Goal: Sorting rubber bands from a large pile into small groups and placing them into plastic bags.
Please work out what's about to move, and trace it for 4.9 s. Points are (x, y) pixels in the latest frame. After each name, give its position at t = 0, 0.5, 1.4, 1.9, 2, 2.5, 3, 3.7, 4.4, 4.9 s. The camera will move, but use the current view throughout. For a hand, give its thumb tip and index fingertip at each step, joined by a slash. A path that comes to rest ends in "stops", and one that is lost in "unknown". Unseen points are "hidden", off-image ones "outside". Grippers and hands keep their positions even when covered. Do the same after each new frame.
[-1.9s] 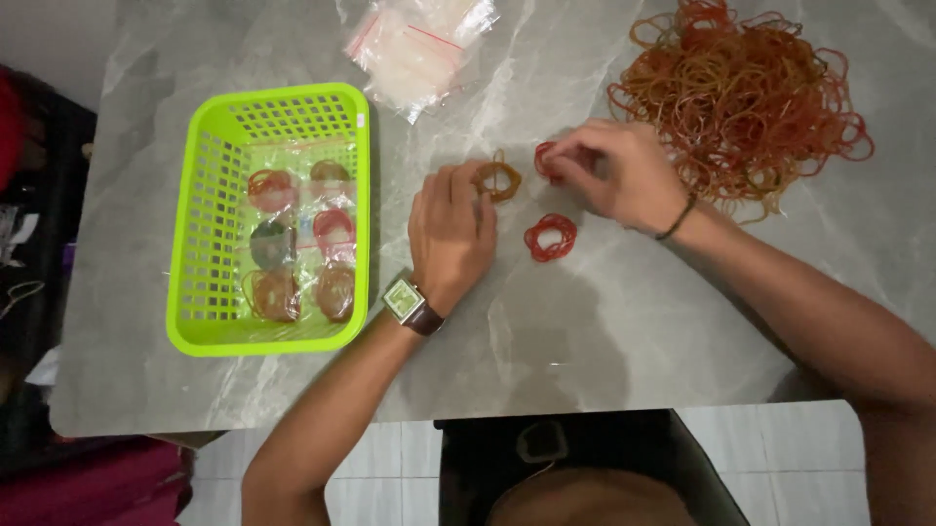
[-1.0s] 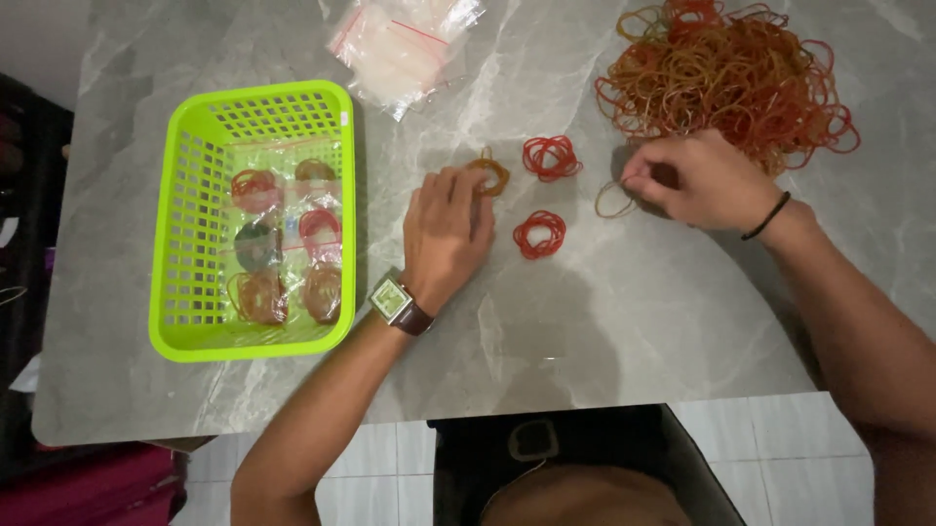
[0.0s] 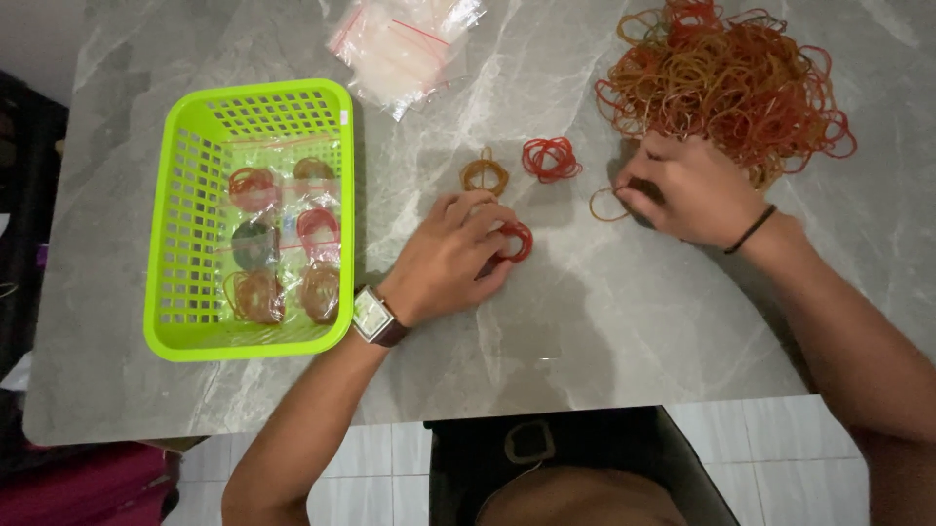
yellow-brown rubber band bundle: (610, 203) (587, 219) stops
left hand: (509, 258)/(498, 249) (519, 255)/(501, 238) (501, 222)/(494, 214) stops
right hand: (623, 195)/(623, 186) (625, 164)/(624, 162) (696, 80)/(700, 83) (666, 127)/(664, 124) (639, 162)/(633, 157) (603, 229)/(604, 230) (597, 208)/(604, 202) (662, 99)/(677, 96) (685, 87)/(687, 81) (618, 162)/(624, 160)

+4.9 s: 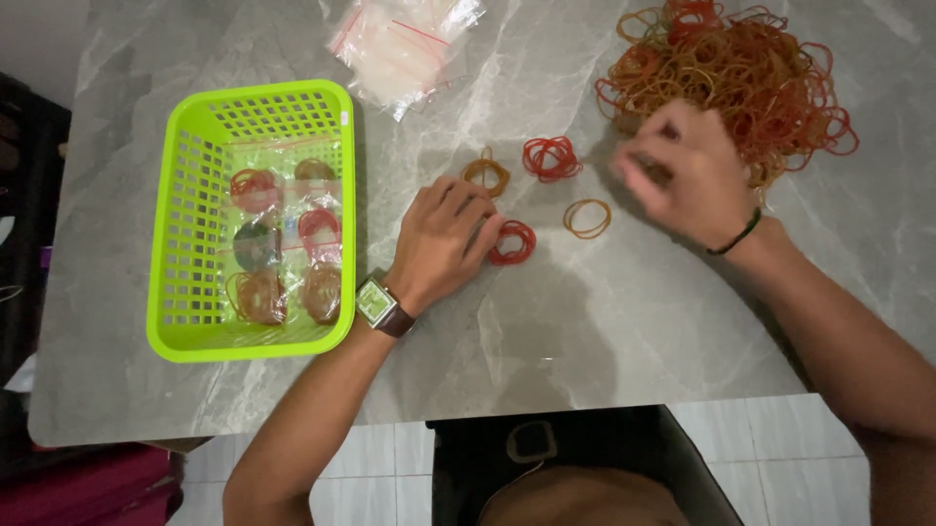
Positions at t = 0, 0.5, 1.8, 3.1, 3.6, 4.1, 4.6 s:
right hand: (618, 160)/(624, 158) (597, 241)/(604, 232) (664, 116)/(666, 114) (616, 162)/(616, 166) (595, 230)/(599, 226) (695, 99)/(689, 92) (698, 78)/(685, 82)

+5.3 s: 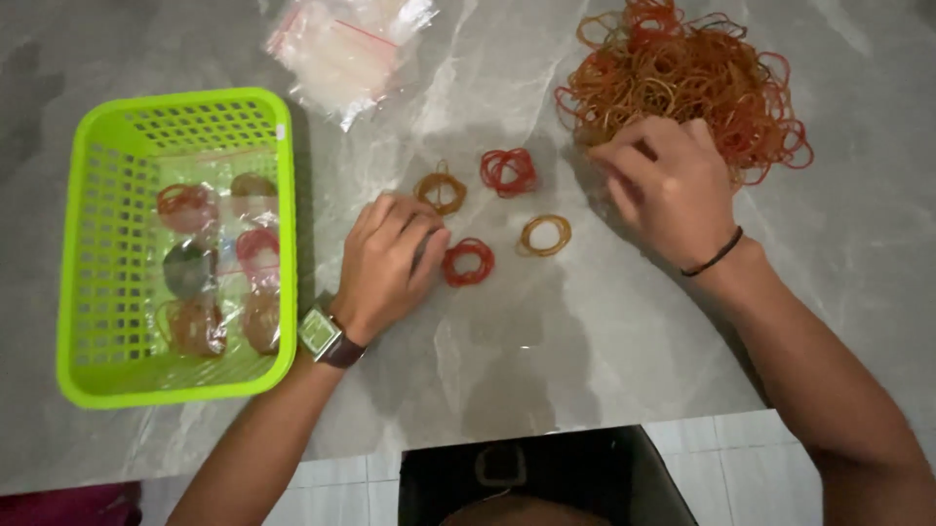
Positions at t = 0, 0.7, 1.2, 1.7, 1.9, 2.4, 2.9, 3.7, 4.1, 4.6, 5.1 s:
right hand: (609, 163)/(600, 156) (546, 244)/(542, 239) (537, 257)/(539, 248) (604, 155)/(605, 147) (615, 145)/(614, 145) (619, 139)/(616, 141) (538, 244)/(538, 240) (528, 259)/(526, 225) (588, 165)/(585, 150) (594, 167)/(575, 155) (602, 163)/(593, 155)

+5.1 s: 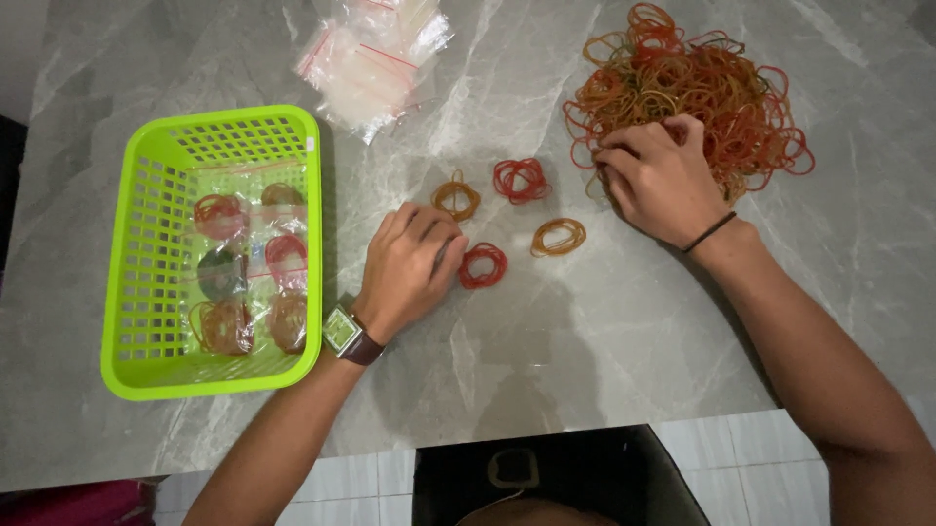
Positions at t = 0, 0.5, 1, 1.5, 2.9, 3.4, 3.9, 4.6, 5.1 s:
left hand: (465, 236)/(455, 241) (463, 238)/(455, 240) (464, 238)/(456, 239) (463, 236)/(454, 237) (447, 221)/(442, 226) (447, 223)/(442, 225) (446, 221)/(442, 214) (457, 231)/(457, 204) (453, 230)/(450, 198)
right hand: (612, 166)/(602, 158) (624, 144)/(618, 131) (654, 116)/(651, 119) (623, 142)/(631, 152) (567, 222)/(567, 212) (581, 227)/(583, 222) (558, 256)/(546, 216) (555, 258)/(547, 221) (644, 160)/(649, 150)

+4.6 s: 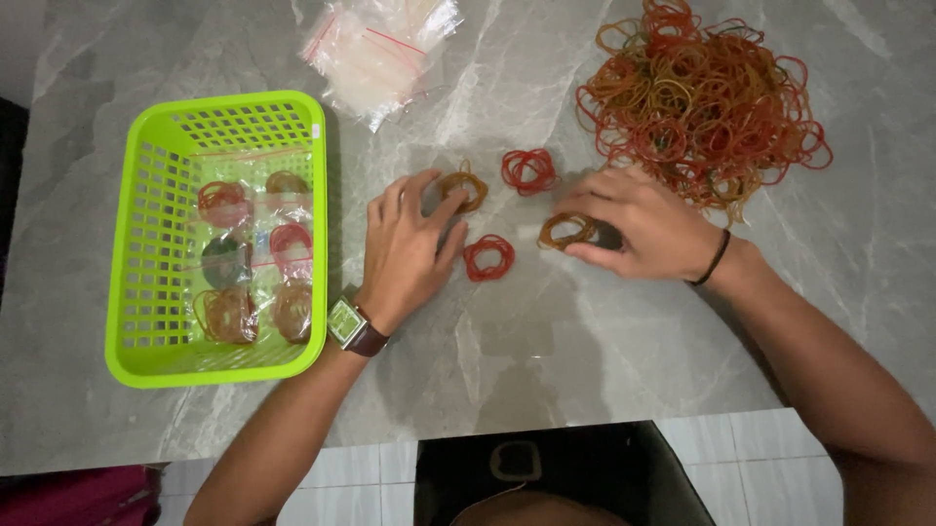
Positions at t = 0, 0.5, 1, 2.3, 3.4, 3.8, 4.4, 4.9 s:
left hand: (464, 223)/(464, 194) (459, 222)/(457, 189) (460, 221)/(453, 182) stops
right hand: (562, 252)/(555, 213) (655, 152)/(661, 141) (631, 144)/(622, 136) (552, 192)/(538, 177) (541, 195)/(552, 182) (533, 163)/(547, 159) (420, 49)/(424, 47) (415, 47)/(424, 63)

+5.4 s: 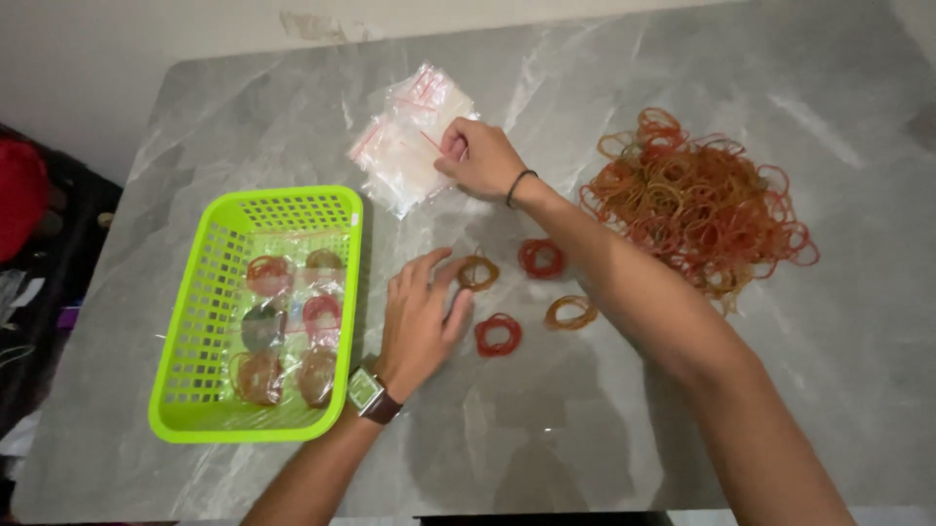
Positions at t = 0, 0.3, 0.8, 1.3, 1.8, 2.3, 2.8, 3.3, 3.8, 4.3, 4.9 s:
small clear zip bag: (424, 164) (448, 191) (467, 212) (467, 224) (462, 225) (465, 228) (466, 232) (469, 226) (470, 223) (466, 222) (477, 223)
left hand: (466, 294)/(464, 261) (465, 266)/(466, 246) (466, 193)/(461, 185) (453, 212)/(458, 199) (456, 216)/(453, 204) (462, 218)/(458, 210) (461, 218)/(460, 213) (462, 222)/(460, 222) (465, 221)/(464, 224) (455, 220)/(454, 226) (471, 225)/(469, 225)
right hand: (440, 164)/(447, 153) (458, 212)/(467, 201) (467, 211)/(462, 204) (466, 218)/(470, 212) (459, 217)/(467, 206) (462, 211)/(462, 209) (474, 217)/(476, 213) (477, 204)/(482, 204) (475, 219)/(475, 205) (479, 201)/(478, 195) (479, 204)/(475, 207)

